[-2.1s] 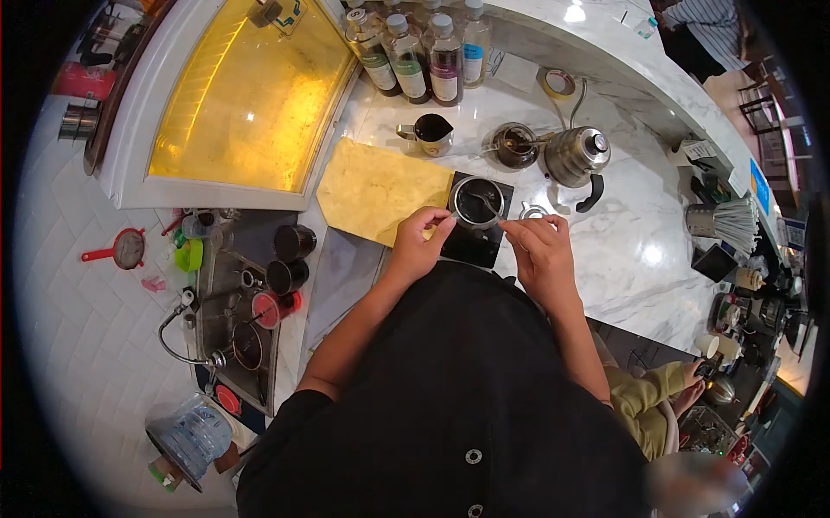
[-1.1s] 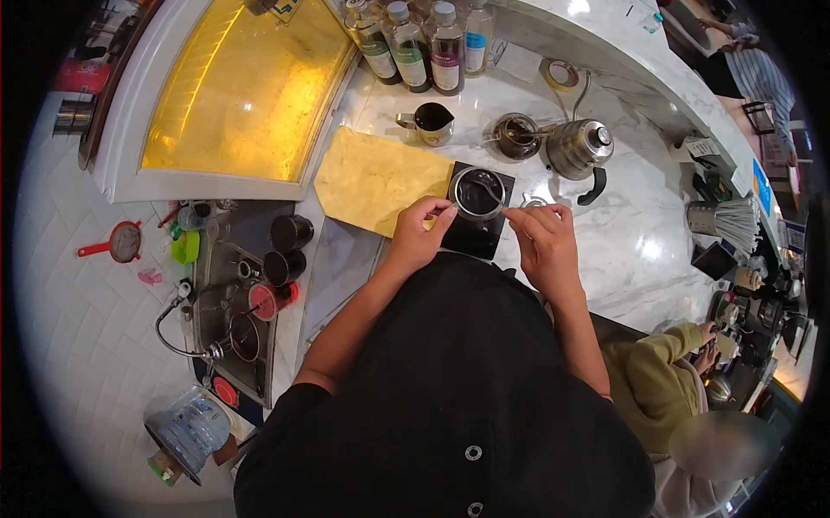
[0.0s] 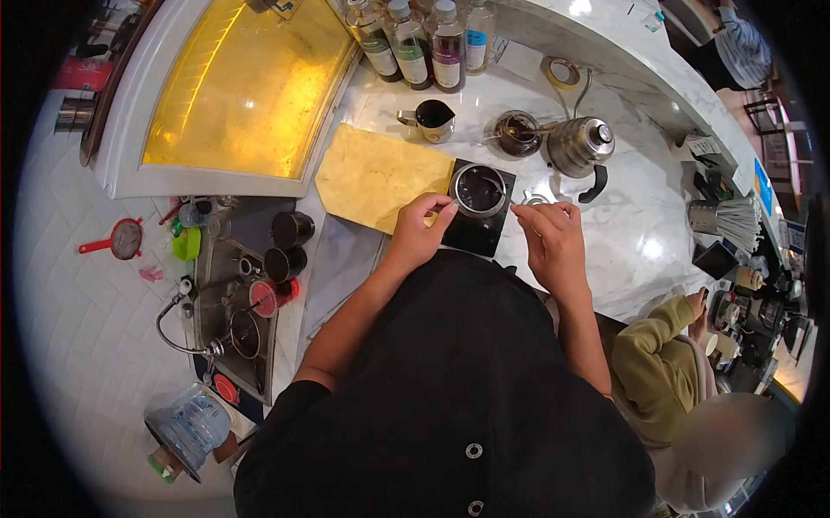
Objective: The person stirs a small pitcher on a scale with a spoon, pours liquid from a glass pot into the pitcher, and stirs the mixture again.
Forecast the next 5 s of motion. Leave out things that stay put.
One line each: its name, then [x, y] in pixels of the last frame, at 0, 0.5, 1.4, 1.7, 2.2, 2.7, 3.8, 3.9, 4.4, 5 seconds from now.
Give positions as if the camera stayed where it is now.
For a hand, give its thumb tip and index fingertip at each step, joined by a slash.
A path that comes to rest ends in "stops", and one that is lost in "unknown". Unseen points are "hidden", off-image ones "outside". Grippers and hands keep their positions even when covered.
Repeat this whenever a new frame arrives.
gold-handled spoon: [501, 196] [500, 198] [508, 197] [522, 197] [496, 115] [456, 112] stops
glass teapot: [517, 133] [517, 133] [517, 133] [517, 133] [517, 133] [517, 133] [517, 133] [511, 131] [527, 114] [465, 117]
silver spoon: [536, 131] [536, 131] [536, 131] [536, 131] [536, 131] [536, 131] [532, 125] [528, 126] [546, 110] [481, 110]
left hand: [452, 208]/[451, 206] [453, 208]/[451, 205] [448, 207]/[446, 199] [429, 197]/[420, 179] [411, 207]/[409, 200] [409, 204]/[407, 197] [497, 145]/[485, 145] [498, 147]/[485, 151] [505, 121]/[496, 137] [433, 170]/[440, 194]
right hand: [524, 222]/[517, 209] [522, 223]/[516, 211] [528, 227]/[523, 212] [544, 223]/[540, 210] [528, 114]/[519, 112] [458, 111]/[458, 109] [538, 127]/[533, 126] [536, 127]/[531, 125] [550, 119]/[547, 113] [496, 144]/[495, 124]

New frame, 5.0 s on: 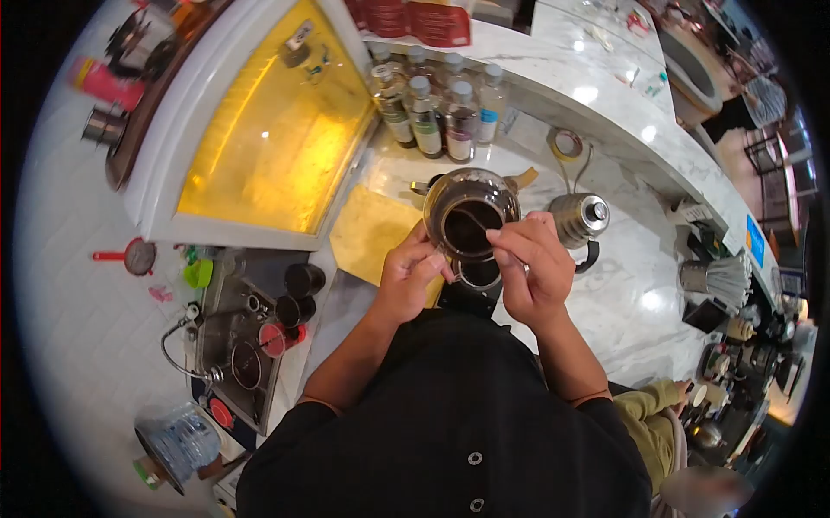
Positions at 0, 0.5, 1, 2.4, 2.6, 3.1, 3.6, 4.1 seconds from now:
glass teapot: [471, 212] [359, 289] [281, 316] [254, 349] [257, 351] [257, 359] stops
silver spoon: [482, 227] [364, 367] [261, 393] [238, 418] [240, 420] stops
left hand: [440, 259]/[444, 278] [341, 349]/[364, 353] [282, 374]/[304, 368] [256, 392]/[243, 344] [259, 391]/[243, 346] [263, 399]/[242, 356] [258, 403]/[254, 374] [261, 404]/[246, 378]
right hand: [493, 249]/[493, 237] [369, 382]/[357, 383] [269, 410]/[261, 409] [249, 430]/[228, 429] [252, 433]/[231, 432] [254, 437]/[239, 437] [259, 431]/[238, 433] [258, 430]/[238, 432]

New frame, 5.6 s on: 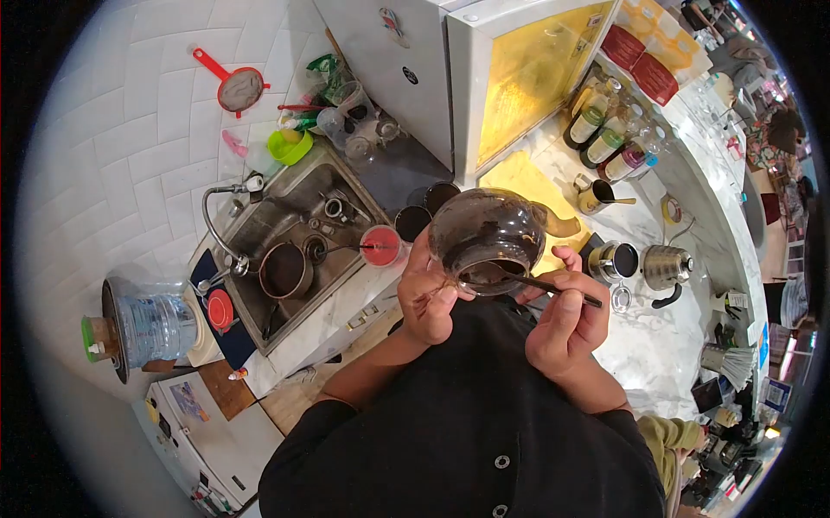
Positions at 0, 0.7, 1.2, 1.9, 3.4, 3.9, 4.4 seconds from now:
glass teapot: [488, 240] [489, 234] [516, 234] [582, 230] [609, 243] [618, 237] [616, 238]
silver spoon: [542, 285] [543, 269] [577, 263] [671, 278] stops
left hand: [450, 289]/[470, 292] [456, 282]/[469, 298] [482, 264]/[493, 284] [552, 246]/[558, 269] [589, 278]/[583, 272] [602, 268]/[593, 260] [601, 272]/[593, 263]
right hand: [566, 295]/[563, 280] [580, 277]/[573, 259] [617, 269]/[608, 254] [689, 290]/[684, 282] [675, 296]/[690, 287] [667, 291]/[684, 283] [667, 293]/[685, 283]

